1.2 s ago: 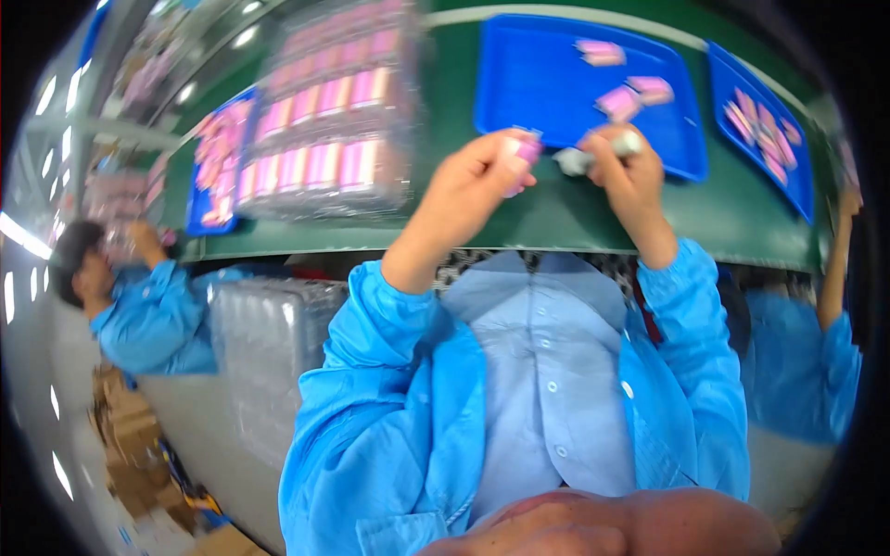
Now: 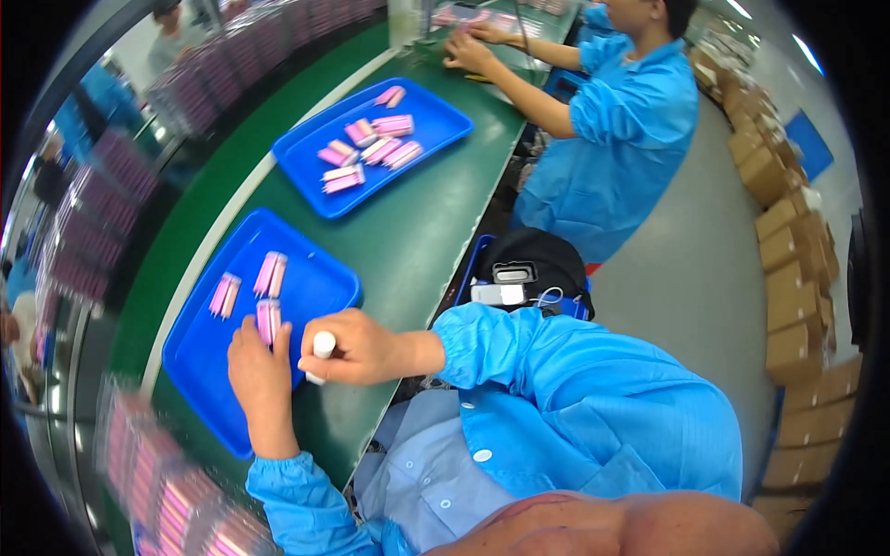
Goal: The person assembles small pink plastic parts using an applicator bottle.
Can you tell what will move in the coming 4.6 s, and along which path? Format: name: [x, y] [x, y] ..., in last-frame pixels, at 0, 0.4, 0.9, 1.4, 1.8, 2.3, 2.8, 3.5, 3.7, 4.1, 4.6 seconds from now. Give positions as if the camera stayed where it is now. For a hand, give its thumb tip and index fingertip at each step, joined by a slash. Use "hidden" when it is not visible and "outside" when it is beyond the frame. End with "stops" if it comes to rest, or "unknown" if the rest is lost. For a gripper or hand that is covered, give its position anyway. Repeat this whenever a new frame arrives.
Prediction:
white applicator bottle: [320, 357] [337, 362] [322, 355] [317, 393] [301, 396] [309, 399] [305, 416] [322, 397] [331, 425] [312, 415] [300, 376]
pink plastic part bundle: [268, 321] [253, 320] [267, 417] [293, 420] [294, 420] [293, 418] [295, 415] [302, 416] [301, 414] [300, 410] [296, 408]
left hand: [274, 331]/[251, 321] [254, 340]/[243, 317] [267, 426]/[249, 411] [316, 410]/[294, 397] [317, 411]/[297, 399] [319, 412]/[295, 401] [321, 409]/[299, 406] [326, 411]/[306, 408] [328, 410]/[307, 408] [325, 409]/[308, 409] [317, 406]/[301, 395]
right hand: [304, 366]/[313, 359] [316, 377]/[326, 367] [308, 366]/[319, 357] [298, 398]/[308, 393] [280, 400]/[293, 393] [288, 402]/[297, 392] [283, 424]/[296, 414] [313, 394]/[313, 391] [318, 428]/[321, 420] [294, 425]/[301, 410] [287, 363]/[290, 361]

